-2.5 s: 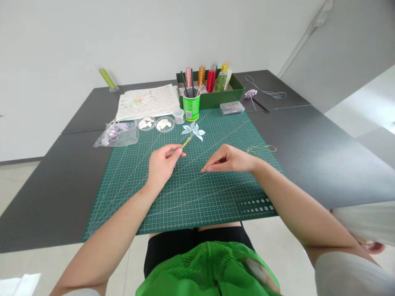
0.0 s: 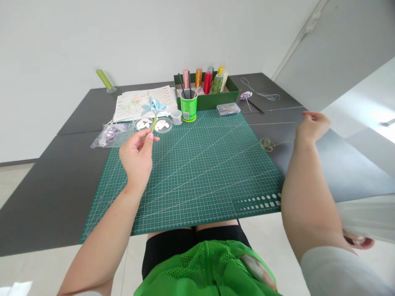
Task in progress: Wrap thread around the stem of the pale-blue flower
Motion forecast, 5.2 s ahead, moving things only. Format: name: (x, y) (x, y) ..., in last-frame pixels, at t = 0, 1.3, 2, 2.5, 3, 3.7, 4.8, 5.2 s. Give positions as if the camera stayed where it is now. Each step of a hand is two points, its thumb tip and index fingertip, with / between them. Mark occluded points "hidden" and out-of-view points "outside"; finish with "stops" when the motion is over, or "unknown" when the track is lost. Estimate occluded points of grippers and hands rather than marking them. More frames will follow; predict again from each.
pale-blue flower with green stem: (155, 113) (192, 134) (218, 168) (224, 172) (196, 136) (180, 127) (211, 167) (215, 171)
left hand: (152, 134)/(153, 130) (180, 149)/(183, 147) (197, 171)/(197, 174) (201, 175)/(201, 176) (181, 151)/(182, 150) (170, 143)/(170, 145) (192, 169)/(192, 173) (195, 173)/(196, 177)

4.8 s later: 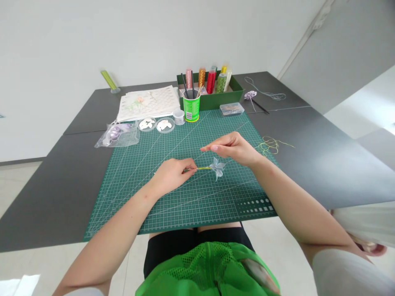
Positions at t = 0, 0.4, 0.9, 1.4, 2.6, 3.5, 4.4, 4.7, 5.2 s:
pale-blue flower with green stem: (214, 168) (218, 172) (222, 171) (200, 137) (192, 132) (213, 163) (221, 163) (202, 138) (188, 133)
left hand: (194, 169)/(194, 174) (197, 174)/(198, 177) (198, 172)/(199, 174) (182, 151)/(185, 144) (181, 148)/(183, 145) (194, 166)/(196, 165) (195, 165)/(194, 165) (179, 151)/(178, 150) (175, 147)/(174, 150)
right hand: (208, 149)/(201, 152) (204, 144)/(198, 145) (203, 143)/(197, 144) (200, 150)/(205, 157) (195, 156)/(194, 163) (204, 157)/(196, 158) (199, 155)/(196, 156) (199, 158)/(202, 162) (200, 169)/(200, 172)

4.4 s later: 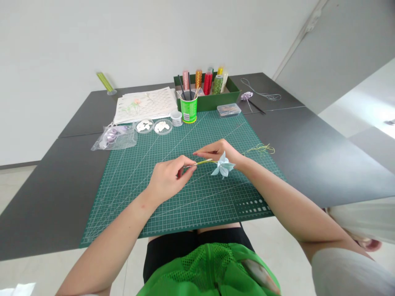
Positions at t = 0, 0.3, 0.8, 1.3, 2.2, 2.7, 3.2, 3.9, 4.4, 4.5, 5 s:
pale-blue flower with green stem: (219, 164) (200, 140) (186, 134) (207, 165) (215, 165) (196, 138) (194, 136) (203, 148) (225, 178) (227, 178) (210, 149)
left hand: (193, 167)/(193, 167) (177, 153)/(177, 152) (173, 149)/(173, 152) (189, 166)/(189, 170) (193, 168)/(192, 170) (184, 154)/(186, 150) (183, 153)/(186, 149) (187, 160)/(190, 161) (201, 176)/(205, 177) (202, 176)/(205, 176) (190, 162)/(191, 156)
right hand: (197, 156)/(195, 158) (198, 159)/(200, 163) (198, 170)/(199, 173) (202, 160)/(197, 162) (198, 153)/(194, 156) (207, 137)/(208, 148) (192, 155)/(181, 150) (201, 165)/(190, 166) (204, 152)/(195, 151) (204, 150)/(195, 149) (199, 154)/(196, 154)

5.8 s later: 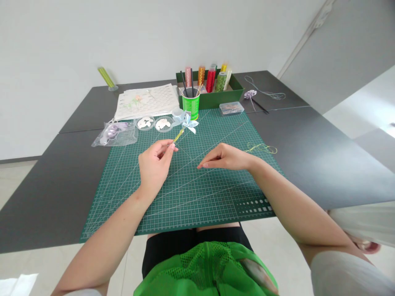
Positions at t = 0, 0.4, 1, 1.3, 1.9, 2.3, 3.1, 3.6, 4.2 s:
pale-blue flower with green stem: (185, 125) (191, 134) (212, 161) (219, 168) (224, 168) (206, 143) (189, 129) (193, 131) (195, 135)
yellow-green thread: (258, 148) (261, 150) (267, 150) (267, 150) (261, 152) (255, 153) (245, 157) stops
left hand: (174, 145)/(175, 143) (179, 150)/(181, 150) (195, 166)/(199, 168) (197, 171)/(200, 172) (199, 171)/(200, 172) (190, 157)/(189, 152) (180, 147)/(183, 143) (184, 149)/(187, 146) (185, 150)/(187, 148)
right hand: (202, 168)/(197, 170) (207, 171)/(200, 172) (211, 159)/(201, 158) (209, 154)/(200, 153) (203, 150)/(197, 149) (201, 154)/(200, 157) (214, 129)/(215, 130) (190, 156)/(181, 143) (197, 169)/(187, 168)

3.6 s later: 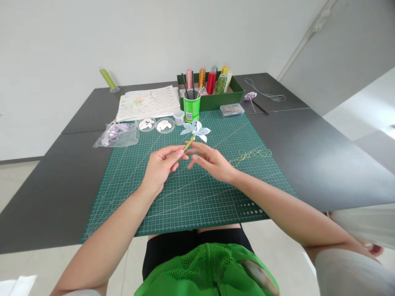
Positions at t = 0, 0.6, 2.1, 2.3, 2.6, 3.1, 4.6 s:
pale-blue flower with green stem: (194, 132) (196, 137) (215, 156) (201, 140) (190, 131) (195, 138) (222, 170)
yellow-green thread: (247, 155) (248, 157) (238, 165) (228, 169) (225, 174) (218, 175) (231, 173)
left hand: (185, 150)/(188, 148) (187, 151)/(188, 149) (197, 164)/(194, 166) (186, 152)/(184, 156) (180, 146)/(178, 147) (184, 150)/(182, 151) (201, 176)/(205, 181)
right hand: (191, 157)/(183, 145) (199, 170)/(188, 169) (201, 155)/(199, 156) (199, 160)/(198, 162) (201, 170)/(198, 173) (209, 172)/(202, 175) (208, 150)/(200, 150)

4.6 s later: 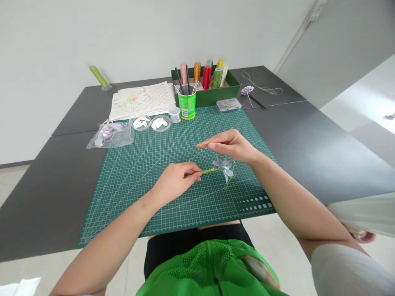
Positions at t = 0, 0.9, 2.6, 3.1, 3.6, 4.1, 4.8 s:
pale-blue flower with green stem: (220, 168) (224, 170) (154, 109) (183, 125) (192, 131) (190, 129) (194, 138)
yellow-green thread: (230, 171) (227, 165) hidden (282, 140) (267, 143) stops
left hand: (199, 175)/(203, 179) (202, 177)/(204, 180) (156, 134)/(155, 130) (176, 145)/(177, 141) (184, 149)/(185, 145) (183, 148)/(184, 144) (183, 151)/(184, 151)

